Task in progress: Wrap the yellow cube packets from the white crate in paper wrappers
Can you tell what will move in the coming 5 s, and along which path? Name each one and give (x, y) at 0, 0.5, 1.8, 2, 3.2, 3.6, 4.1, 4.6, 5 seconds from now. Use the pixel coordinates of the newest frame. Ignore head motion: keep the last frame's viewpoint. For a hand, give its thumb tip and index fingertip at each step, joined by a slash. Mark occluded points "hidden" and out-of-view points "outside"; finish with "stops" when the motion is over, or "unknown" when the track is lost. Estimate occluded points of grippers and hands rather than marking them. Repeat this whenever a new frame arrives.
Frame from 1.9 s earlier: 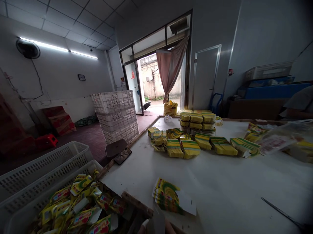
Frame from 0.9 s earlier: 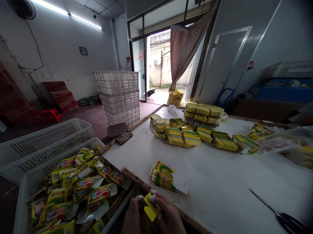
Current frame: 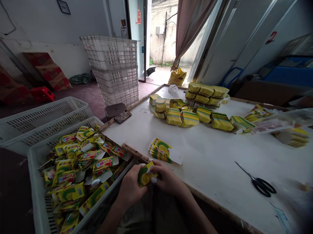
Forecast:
yellow paper carton: (146, 174) (102, 167) hidden hidden hidden hidden hidden hidden hidden
yellow paper carton: (162, 147) (162, 149) (160, 149) (136, 170) (141, 167) (145, 166) (150, 184) (156, 187) (152, 186)
left hand: (145, 182)/(144, 167) (117, 164)/(98, 161) (146, 177)/(146, 169) (135, 171)/(144, 166) unknown
right hand: (154, 180)/(147, 175) (170, 156)/(169, 148) (167, 162)/(166, 158) (155, 183)/(153, 179) (147, 179)/(146, 168) (158, 172)/(152, 168) (153, 182)/(151, 187) (155, 176)/(150, 168) (153, 183)/(150, 167)

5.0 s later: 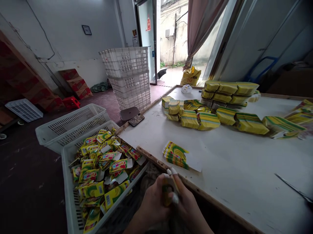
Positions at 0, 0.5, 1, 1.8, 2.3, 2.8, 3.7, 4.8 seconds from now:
yellow paper carton: (169, 192) (171, 203) (169, 187) hidden hidden hidden hidden hidden
yellow paper carton: hidden hidden (178, 151) (178, 150) (148, 178) (164, 179) (165, 188) (135, 154)
left hand: (172, 200)/(169, 178) (171, 208)/(170, 180) (166, 199)/(164, 170) (149, 172)/(139, 161) (146, 171)/(151, 173) (142, 179)/(151, 161) (167, 193)/(161, 172) (142, 163)/(128, 154)
right hand: (170, 190)/(166, 172) (174, 198)/(164, 198) (169, 199)/(167, 187) (186, 162)/(184, 153) (153, 203)/(157, 183) (180, 181)/(172, 182) (171, 190)/(163, 176) (176, 169)/(179, 154)

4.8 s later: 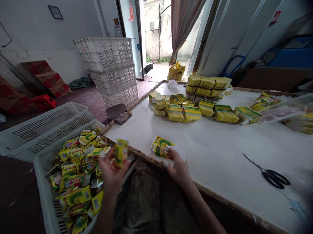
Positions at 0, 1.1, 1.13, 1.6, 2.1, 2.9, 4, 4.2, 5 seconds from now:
yellow paper carton: (164, 145) (144, 169) (146, 169) (150, 181) (160, 185) (152, 179) hidden hidden hidden
yellow paper carton: hidden hidden hidden hidden hidden (162, 147) (161, 148) (143, 163) (149, 175)
left hand: (128, 161)/(113, 155) (140, 172)/(142, 162) (142, 171)/(143, 164) (159, 202)/(152, 169) (166, 198)/(160, 172) (155, 190)/(149, 170) (131, 167)/(124, 160) (134, 175)/(135, 159) (147, 177)/(148, 171)
right hand: (163, 163)/(165, 148) (152, 178)/(150, 171) (154, 177)/(152, 171) (160, 184)/(156, 182) unknown

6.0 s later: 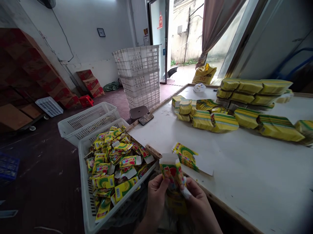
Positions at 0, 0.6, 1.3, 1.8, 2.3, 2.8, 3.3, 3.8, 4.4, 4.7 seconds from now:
yellow paper carton: (173, 179) (173, 178) (184, 200) (174, 187) (175, 189) hidden hidden hidden hidden hidden
yellow paper carton: hidden hidden hidden hidden (187, 153) (184, 153) (155, 176) (169, 176) (172, 181) (171, 181)
left hand: (168, 177)/(172, 175) (156, 176)/(159, 162) (185, 214)/(182, 187) (174, 196)/(168, 177) (175, 199)/(168, 175) (137, 159)/(124, 153) (148, 173)/(157, 165) (162, 173)/(161, 168) (173, 186)/(174, 184) (162, 177)/(167, 173)
right hand: (182, 187)/(180, 186) (189, 184)/(182, 182) (182, 187)/(175, 176) (182, 194)/(173, 182) (178, 198)/(175, 179) (196, 162)/(192, 154) (168, 193)/(170, 174) (182, 184)/(178, 177) (181, 192)/(178, 190) (181, 192)/(179, 191)

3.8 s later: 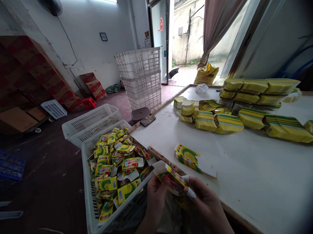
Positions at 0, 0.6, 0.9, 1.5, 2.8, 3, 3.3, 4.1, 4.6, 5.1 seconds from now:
yellow paper carton: (172, 179) (175, 185) (174, 184) (182, 194) (173, 184) (124, 138) hidden hidden hidden hidden
yellow paper carton: hidden hidden hidden hidden (189, 156) (189, 156) (188, 153) (164, 176) (172, 176) (171, 175)
left hand: (165, 176)/(164, 171) (177, 190)/(178, 187) (165, 179)/(170, 176) (192, 220)/(178, 182) (172, 187)/(164, 171) (133, 149)/(117, 146) (155, 169)/(146, 160) (151, 174)/(160, 166) (167, 178)/(165, 171) (164, 175)/(166, 173)
right hand: (186, 187)/(182, 180) (185, 195)/(182, 193) (185, 195)/(183, 194) (190, 192)/(195, 174) (185, 188)/(184, 172) (197, 169)/(197, 159) (201, 167)/(197, 158) (176, 194)/(176, 173) (180, 188)/(178, 181) (181, 186)/(182, 187)

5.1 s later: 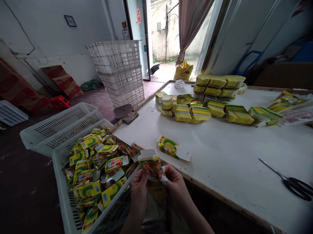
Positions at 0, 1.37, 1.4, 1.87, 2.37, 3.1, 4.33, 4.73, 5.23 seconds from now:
yellow paper carton: (151, 168) (157, 178) (155, 179) (150, 170) hidden hidden hidden hidden hidden
yellow paper carton: (170, 146) (170, 146) (170, 146) (170, 146) (166, 145) (150, 171) (167, 188) (161, 184) (160, 183)
left hand: (145, 168)/(148, 166) (155, 186)/(152, 170) (156, 186)/(151, 169) (151, 175)/(141, 161) (132, 162)/(122, 153) unknown
right hand: (160, 175)/(162, 176) (163, 186)/(154, 176) (163, 185)/(155, 177) (160, 179)/(161, 156) (175, 153)/(174, 145) (155, 181)/(156, 172) (165, 176)/(164, 162) (166, 183)/(157, 173) (167, 192)/(161, 184)

